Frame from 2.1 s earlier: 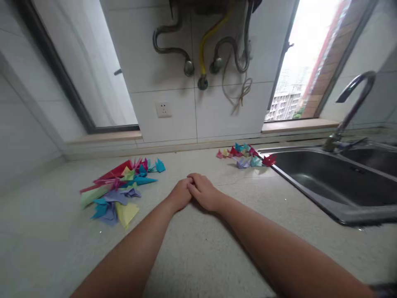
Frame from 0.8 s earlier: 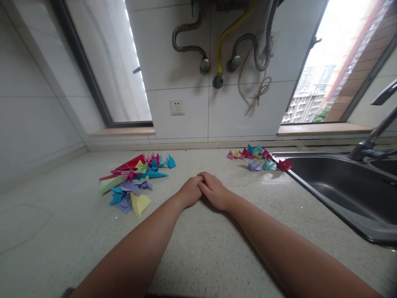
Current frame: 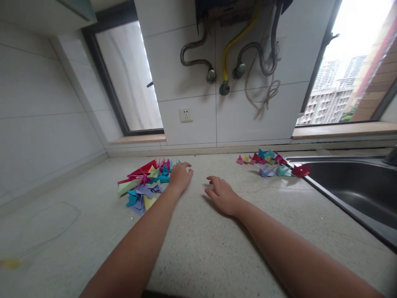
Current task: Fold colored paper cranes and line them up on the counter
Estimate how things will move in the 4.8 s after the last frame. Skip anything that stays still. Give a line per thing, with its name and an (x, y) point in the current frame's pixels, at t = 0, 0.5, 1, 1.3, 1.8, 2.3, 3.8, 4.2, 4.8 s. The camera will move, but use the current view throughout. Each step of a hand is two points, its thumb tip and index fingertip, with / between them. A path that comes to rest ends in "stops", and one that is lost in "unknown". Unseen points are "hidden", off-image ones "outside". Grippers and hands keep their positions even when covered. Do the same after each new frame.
small blue paper crane: (184, 165) (187, 164) (208, 178) stops
left hand: (190, 170)/(191, 167) (185, 169)/(187, 158) (204, 176)/(202, 165) (201, 180)/(199, 169) (204, 180)/(200, 169) (204, 181)/(201, 179) (207, 185)/(202, 179) (207, 183)/(204, 177) (205, 182)/(203, 180)
right hand: (207, 190)/(207, 180) (207, 191)/(207, 182) (215, 179)/(214, 173) (212, 184)/(209, 175) (207, 187)/(207, 183) (208, 183)/(207, 182) (209, 183)/(209, 177) (212, 180)/(210, 177) (211, 184)/(209, 181)

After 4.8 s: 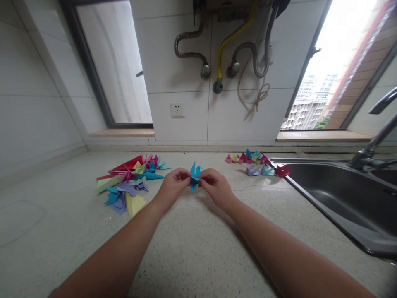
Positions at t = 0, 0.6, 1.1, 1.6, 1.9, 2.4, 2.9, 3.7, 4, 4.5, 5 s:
small blue paper crane: (194, 177) (195, 176) (195, 176) (195, 178) (196, 177) (198, 175) (196, 179) (191, 175) (189, 172) stops
left hand: (194, 179)/(191, 176) (193, 178)/(191, 175) (195, 180)/(190, 170) (195, 179)/(191, 172) (193, 176)/(194, 167) (197, 185)/(198, 173) (191, 177)/(188, 167) (194, 179)/(191, 170) (193, 179)/(189, 165) (193, 178)/(191, 167) (193, 178)/(188, 164)
right hand: (199, 181)/(197, 178) (199, 179)/(197, 178) (198, 180)/(203, 177) (197, 181)/(202, 176) (198, 179)/(203, 175) (199, 179)/(199, 172) (198, 185)/(196, 179) (206, 174)/(205, 170) (212, 170)/(209, 169) (199, 186)/(195, 181) (199, 186)/(191, 175)

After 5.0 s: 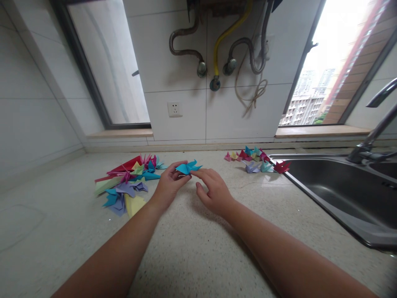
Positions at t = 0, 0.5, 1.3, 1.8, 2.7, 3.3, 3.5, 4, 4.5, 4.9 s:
small blue paper crane: (189, 168) (186, 168) (215, 162) (228, 163) (236, 166) (237, 166) stops
left hand: (191, 177)/(187, 163) (185, 171)/(181, 162) (191, 177)/(191, 173) (199, 187)/(200, 185) (200, 191)/(201, 189) stops
right hand: (198, 185)/(189, 174) (201, 186)/(188, 173) (214, 179)/(214, 162) (223, 174)/(227, 166) (228, 173)/(235, 170) unknown

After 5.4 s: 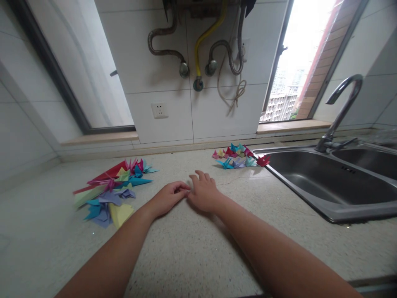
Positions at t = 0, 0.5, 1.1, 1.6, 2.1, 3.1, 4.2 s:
right hand: (190, 193)/(191, 178) (187, 205)/(183, 194) stops

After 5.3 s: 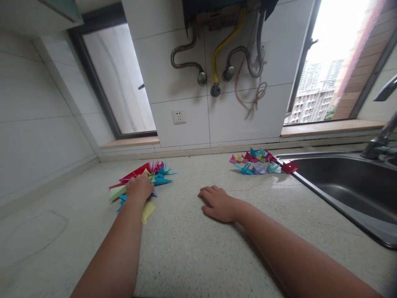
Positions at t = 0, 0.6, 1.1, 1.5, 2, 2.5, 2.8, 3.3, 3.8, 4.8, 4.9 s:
small light green paper crane: (151, 177) (157, 178) (187, 178) (202, 181) stops
left hand: (152, 183)/(147, 178) (155, 182)/(151, 178) (188, 181)/(186, 176) (202, 182)/(202, 179) (203, 184)/(204, 181) (202, 182)/(202, 176) (197, 178)/(199, 176) (196, 176)/(199, 176) (197, 176)/(199, 177) stops
right hand: (204, 209)/(199, 198) (204, 209)/(199, 198) (205, 208)/(200, 196) (208, 184)/(207, 176) (209, 180)/(208, 180) stops

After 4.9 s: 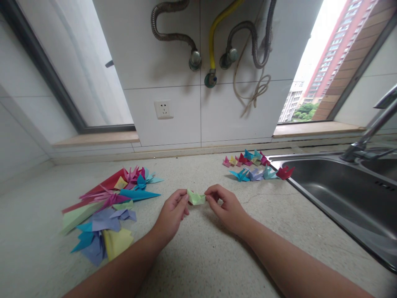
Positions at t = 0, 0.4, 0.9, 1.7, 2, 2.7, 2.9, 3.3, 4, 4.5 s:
left hand: (190, 195)/(192, 196) (189, 194)/(192, 196) (189, 194)/(190, 189) (189, 196)/(189, 195) (189, 195)/(189, 187) (190, 195)/(189, 187) (189, 194)/(189, 187) (191, 195)/(190, 188) (193, 200)/(194, 189) (189, 193)/(190, 189)
right hand: (208, 198)/(206, 197) (208, 199)/(206, 198) (208, 196)/(206, 196) (207, 193)/(208, 194) (208, 192)/(208, 193) (209, 190)/(208, 192) (208, 193)/(208, 193) (204, 206)/(200, 206) (202, 210)/(198, 210) (205, 205)/(202, 206)

